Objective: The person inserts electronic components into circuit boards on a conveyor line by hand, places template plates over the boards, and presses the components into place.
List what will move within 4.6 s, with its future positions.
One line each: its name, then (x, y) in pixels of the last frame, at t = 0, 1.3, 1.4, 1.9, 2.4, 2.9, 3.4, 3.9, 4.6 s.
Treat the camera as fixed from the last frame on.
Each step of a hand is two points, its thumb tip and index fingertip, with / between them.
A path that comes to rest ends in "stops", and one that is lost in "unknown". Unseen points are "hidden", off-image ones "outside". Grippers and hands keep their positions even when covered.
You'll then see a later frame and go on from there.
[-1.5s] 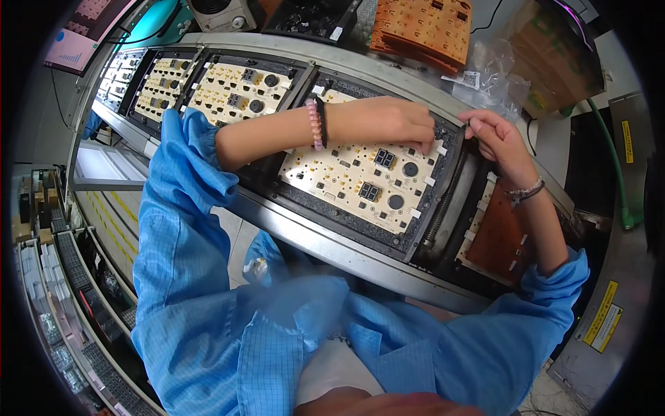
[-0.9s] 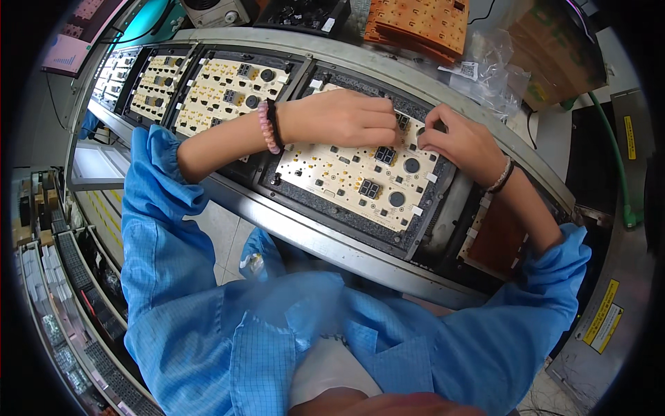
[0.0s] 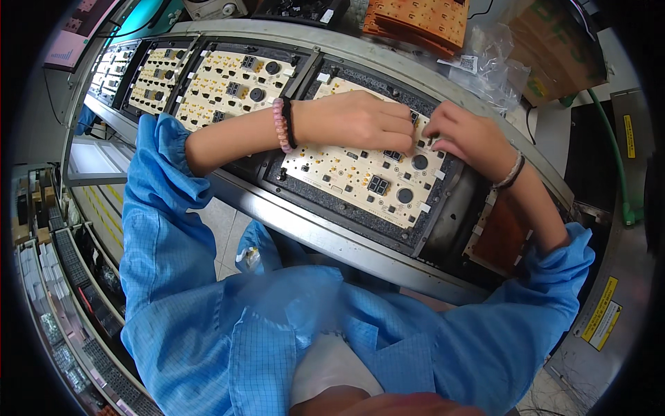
small black component: (428, 140) (456, 115) (456, 114) (451, 136) hidden hidden hidden hidden hidden
left hand: (387, 148)/(405, 148) (412, 169)/(411, 165) (411, 171)/(409, 165) (417, 173)/(418, 169) (326, 135)/(348, 128) (321, 131)/(342, 124) (322, 126)/(339, 118) (324, 116)/(341, 105) (323, 117)/(341, 103)
right hand: (440, 143)/(430, 134) (459, 113)/(446, 104) (459, 111)/(448, 103) (453, 134)/(451, 126) (435, 217)/(424, 209) (429, 218)/(415, 208) (425, 220)/(412, 212) (423, 205)/(414, 194) (419, 187)/(415, 179)

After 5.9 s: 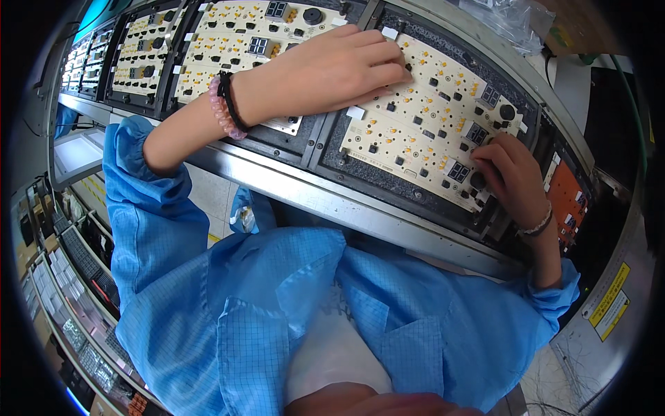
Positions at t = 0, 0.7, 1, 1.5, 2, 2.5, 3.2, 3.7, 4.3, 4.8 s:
left hand: (382, 93)/(407, 78) (383, 88)/(400, 70) (382, 89)/(398, 72) (375, 89)/(395, 75) (382, 92)/(389, 76) (372, 89)/(390, 75) (385, 79)/(387, 10) (392, 91)/(393, 30) (399, 92)/(389, 35) (365, 123)/(388, 65)
right hand: (481, 163)/(481, 156) (489, 165)/(484, 158) (487, 162)/(484, 156) (485, 161)/(483, 156) (484, 164)/(483, 155) (487, 162)/(484, 155) (532, 150)/(518, 120) (535, 159)/(527, 122) (536, 166)/(526, 126) (514, 204)/(512, 155)

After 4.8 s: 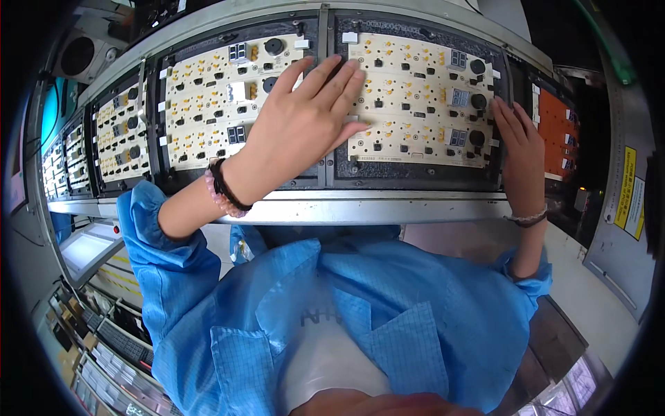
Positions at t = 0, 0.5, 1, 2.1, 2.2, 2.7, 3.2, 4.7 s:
left hand: (360, 126)/(359, 67) (353, 170)/(360, 103) (343, 179)/(354, 115) (222, 191)/(224, 164) (214, 193)/(217, 167) (207, 192)/(210, 172) (205, 191)/(206, 171) (133, 126)/(128, 114)
right hand: (514, 144)/(495, 103) (517, 165)/(499, 126) (504, 160)/(481, 131) (504, 89)/(464, 48) (499, 91)/(463, 54) (503, 124)/(473, 88) (492, 167)/(468, 135) (160, 16)/(160, 7)

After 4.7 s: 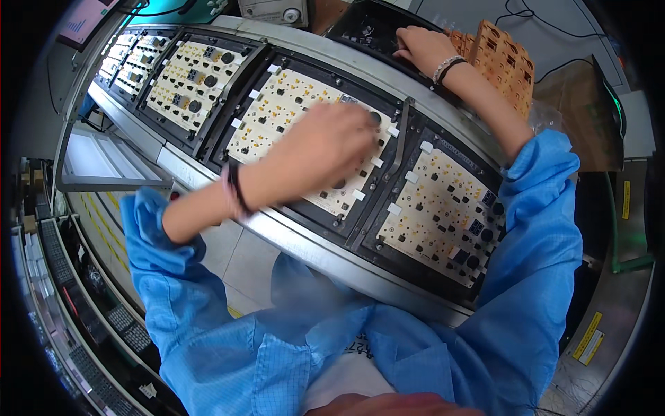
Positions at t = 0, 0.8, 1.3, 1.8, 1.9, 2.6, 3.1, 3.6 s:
small black component: hidden hidden hidden hidden hidden (542, 259) (505, 296) hidden
left hand: (359, 156)/(369, 142) (361, 38)/(368, 38) (373, 26)/(381, 26) (530, 208)/(539, 224) (538, 233)/(545, 238) (542, 258)/(546, 253) (508, 289)/(505, 291) (516, 289)/(506, 292)
right hand: (398, 51)/(405, 44) (457, 66)/(439, 61) (556, 276)/(549, 261) (522, 308)/(534, 295) (521, 311)/(534, 298) (524, 310)/(537, 297) (493, 311)/(498, 298) (565, 255)/(570, 247)

